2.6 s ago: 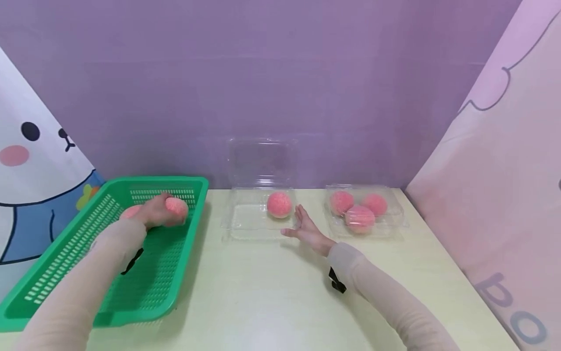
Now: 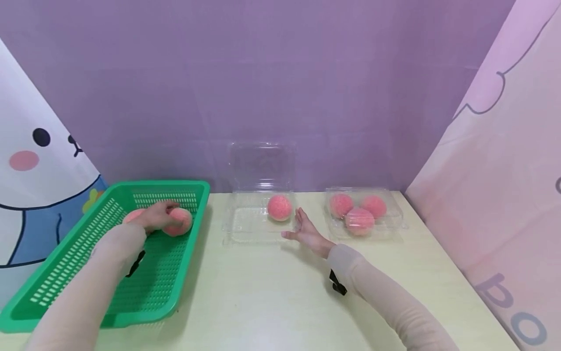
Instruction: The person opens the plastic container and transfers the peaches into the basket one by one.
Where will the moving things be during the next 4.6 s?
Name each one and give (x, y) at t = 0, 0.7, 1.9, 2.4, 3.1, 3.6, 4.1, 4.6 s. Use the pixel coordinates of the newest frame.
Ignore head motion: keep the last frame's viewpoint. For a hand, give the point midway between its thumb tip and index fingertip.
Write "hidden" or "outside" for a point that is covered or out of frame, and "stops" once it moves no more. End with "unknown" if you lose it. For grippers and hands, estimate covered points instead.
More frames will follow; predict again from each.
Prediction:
left hand: (180, 211) (222, 194) (274, 207) (278, 202) (283, 208) (284, 213) (285, 213) unknown

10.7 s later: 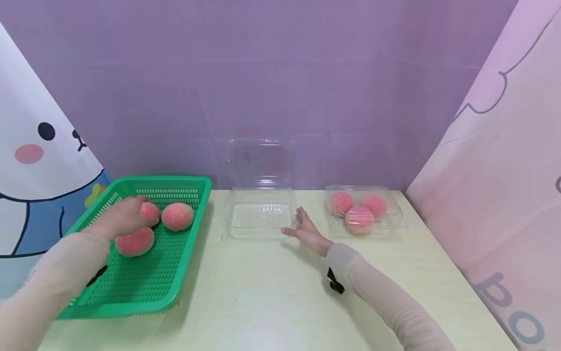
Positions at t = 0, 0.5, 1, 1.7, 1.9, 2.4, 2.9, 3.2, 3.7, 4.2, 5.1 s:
clear plastic clamshell container: (363, 210) (363, 210) (363, 210) (363, 210) (363, 210) (362, 210) (353, 212) (348, 214) stops
pink peach: (341, 204) (341, 204) (341, 204) (341, 204) (341, 204) (342, 204) (333, 206) (329, 207) stops
left hand: (154, 209) (206, 215) (275, 243) (330, 220) (333, 214) (337, 212) (326, 216) (322, 219) (320, 221) (315, 214) (331, 218)
right hand: (290, 217) (297, 221) (331, 234) (414, 213) (408, 210) (398, 205) (389, 207) (385, 210) (385, 210) (386, 215) (378, 222)

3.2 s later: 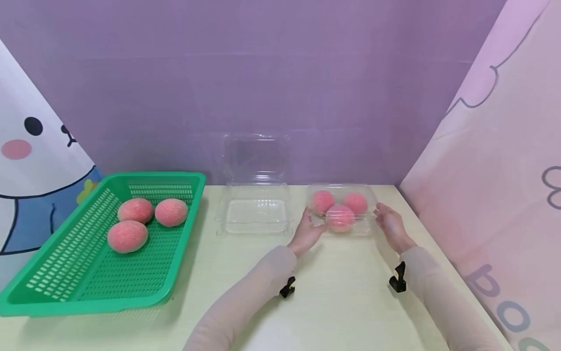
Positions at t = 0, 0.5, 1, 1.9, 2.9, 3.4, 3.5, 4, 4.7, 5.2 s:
left hand: (316, 215) (314, 216) (310, 209) (325, 214) (326, 212) stops
right hand: (379, 204) (379, 205) (380, 209) (372, 217) stops

